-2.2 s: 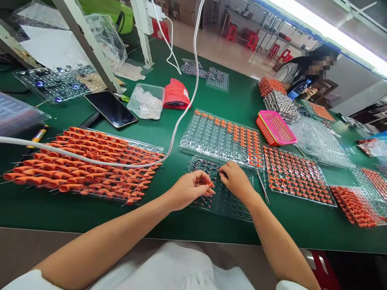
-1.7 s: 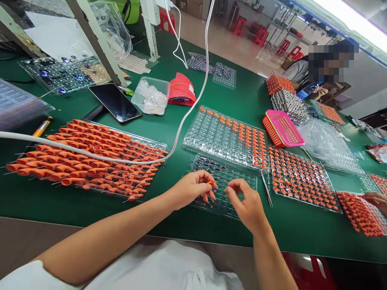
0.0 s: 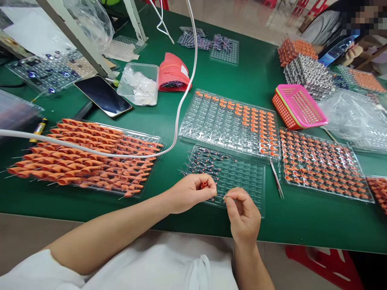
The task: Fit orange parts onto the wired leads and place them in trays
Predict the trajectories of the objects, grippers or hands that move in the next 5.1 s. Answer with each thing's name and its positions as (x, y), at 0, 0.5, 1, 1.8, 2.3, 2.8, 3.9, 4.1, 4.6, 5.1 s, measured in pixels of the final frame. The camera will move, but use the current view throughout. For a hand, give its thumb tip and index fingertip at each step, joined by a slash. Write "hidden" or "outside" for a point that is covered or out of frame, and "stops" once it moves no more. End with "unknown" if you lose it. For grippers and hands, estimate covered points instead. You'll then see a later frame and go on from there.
orange plastic shell: (204, 184) (209, 183) (214, 186) (216, 187) (216, 189) (216, 189) (218, 190) stops
small dark wired lead: (224, 198) (227, 195) (223, 193) (224, 192) (221, 191) (221, 191) (221, 191) (223, 190) (222, 191) hidden
left hand: (219, 194)/(211, 195) (214, 185)/(219, 189) (214, 186)/(223, 185) (214, 187)/(224, 186) (215, 191)/(221, 188) (217, 190)/(221, 189) (219, 193)/(224, 188) (219, 193)/(224, 188) (221, 193)/(221, 190) (220, 196)/(222, 192)
right hand: (229, 200)/(228, 199) (232, 198)/(231, 197) (227, 196)/(225, 196) (228, 195)/(225, 196) (225, 195)/(223, 195) (225, 195)/(222, 194) (223, 196)/(222, 190) (222, 198)/(225, 189) (226, 197)/(225, 193) (223, 198)/(222, 194)

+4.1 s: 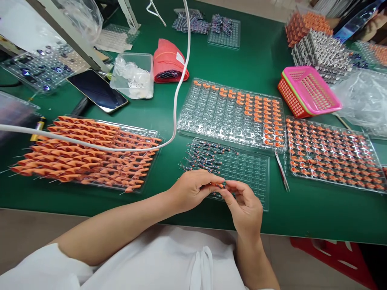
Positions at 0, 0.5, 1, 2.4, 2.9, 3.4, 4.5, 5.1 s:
orange plastic shell: (220, 184) (218, 184) (218, 186) (223, 183) (219, 186) (211, 197) (67, 174) hidden
left hand: (219, 187)/(225, 182) (222, 187)/(222, 185) (221, 190)/(223, 186) (219, 186)/(223, 180) (214, 183)/(218, 186) (202, 189)/(201, 196) (81, 175)/(87, 171) (76, 172)/(84, 171)
right hand: (224, 192)/(226, 183) (227, 191)/(226, 187) (224, 192)/(223, 188) (228, 189)/(225, 192) (226, 191)/(224, 195) (219, 199)/(217, 205) unknown

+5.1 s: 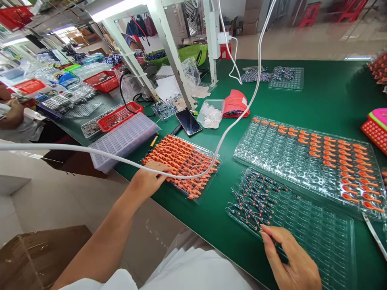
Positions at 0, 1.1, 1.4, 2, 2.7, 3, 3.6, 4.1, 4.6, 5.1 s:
orange plastic shell: hidden hidden hidden (332, 160) (264, 207) (261, 199) (263, 202) (266, 206) stops
small dark wired lead: hidden hidden hidden hidden hidden (267, 220) (277, 228) (286, 225) (287, 222) (283, 221)
left hand: (169, 172)/(171, 172) (317, 157)/(310, 153) (317, 158)/(310, 155) (333, 172)/(326, 171) (266, 206)/(262, 201) (265, 206)/(264, 198) (266, 209)/(266, 205) (267, 211)/(268, 207) (269, 214)/(269, 209) (270, 215)/(268, 208)
right hand: (267, 240)/(263, 232) (293, 256)/(294, 250) (294, 255)/(293, 248) (301, 255)/(292, 245) (278, 226)/(272, 225) (272, 223)/(267, 225) (285, 236)/(282, 232) (292, 234)/(291, 230) (291, 233)/(293, 229) (286, 232)/(288, 228)

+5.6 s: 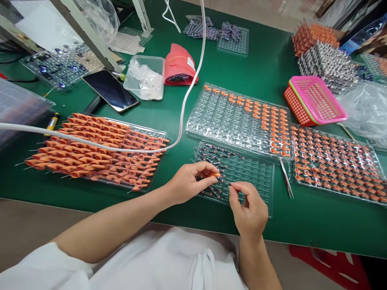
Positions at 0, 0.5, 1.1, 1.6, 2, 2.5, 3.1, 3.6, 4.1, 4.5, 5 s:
orange plastic shell: (216, 175) (220, 180) (220, 182) (221, 183) (223, 186) (224, 187) (225, 187) (226, 183) (223, 186) (163, 171) (56, 168)
left hand: (218, 179)/(218, 174) (218, 183)/(223, 178) (220, 185)/(226, 182) (220, 185)/(226, 182) (219, 188)/(228, 187) (219, 189)/(229, 189) (219, 189)/(228, 188) (221, 190)/(224, 182) (217, 185)/(219, 187) (152, 170)/(157, 172) (70, 169)/(72, 173)
right hand: (232, 189)/(232, 188) (231, 189)/(229, 188) (229, 188)/(226, 188) (227, 191)/(228, 185) (229, 191)/(226, 188) (228, 193)/(226, 190) (228, 193)/(226, 190) (234, 189)/(231, 192) (231, 191)/(230, 193) (223, 199)/(222, 196) (222, 201)/(221, 197)

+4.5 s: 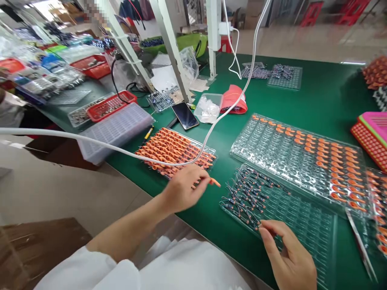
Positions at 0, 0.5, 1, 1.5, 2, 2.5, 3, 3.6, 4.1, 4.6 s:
orange plastic shell: (215, 182) (153, 161) (153, 162) hidden hidden hidden hidden hidden hidden hidden
orange plastic shell: hidden hidden hidden hidden hidden hidden hidden (332, 159) (273, 197) (262, 201)
left hand: (207, 179)/(210, 181) (158, 163)/(157, 166) (158, 166)/(158, 168) (156, 167)/(156, 168) (208, 159)/(210, 156) (322, 167)/(321, 165) (323, 168)/(313, 164) (330, 168)/(326, 170) (279, 203)/(282, 197) (265, 204)/(264, 202)
right hand: (265, 231)/(263, 227) (264, 232)/(261, 228) (263, 232)/(259, 229) (263, 233)/(259, 229) (262, 235)/(258, 233) (262, 235)/(258, 235) (259, 235)/(256, 235) (265, 238)/(261, 236) (299, 202)/(294, 203) (292, 194)/(289, 196)

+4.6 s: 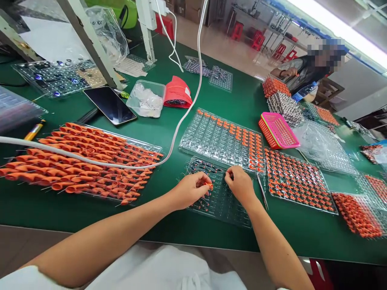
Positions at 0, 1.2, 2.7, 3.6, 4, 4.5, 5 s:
orange plastic shell: (209, 186) (202, 191) hidden (204, 193) (208, 188) (213, 191) (214, 192)
small dark wired lead: (227, 172) (215, 199) (219, 204) (222, 204) (224, 198) (223, 197) (221, 196)
left hand: (211, 188)/(211, 186) (216, 199)/(209, 201) (213, 201)/(213, 206) (211, 194)/(210, 199) (212, 192)/(218, 189) (212, 192)/(221, 191) (212, 194)/(223, 191)
right hand: (230, 173)/(228, 176) (220, 206)/(218, 201) (222, 205)/(221, 208) (225, 203)/(223, 206) (228, 203)/(226, 203) (226, 202)/(224, 200) (224, 202)/(222, 200)

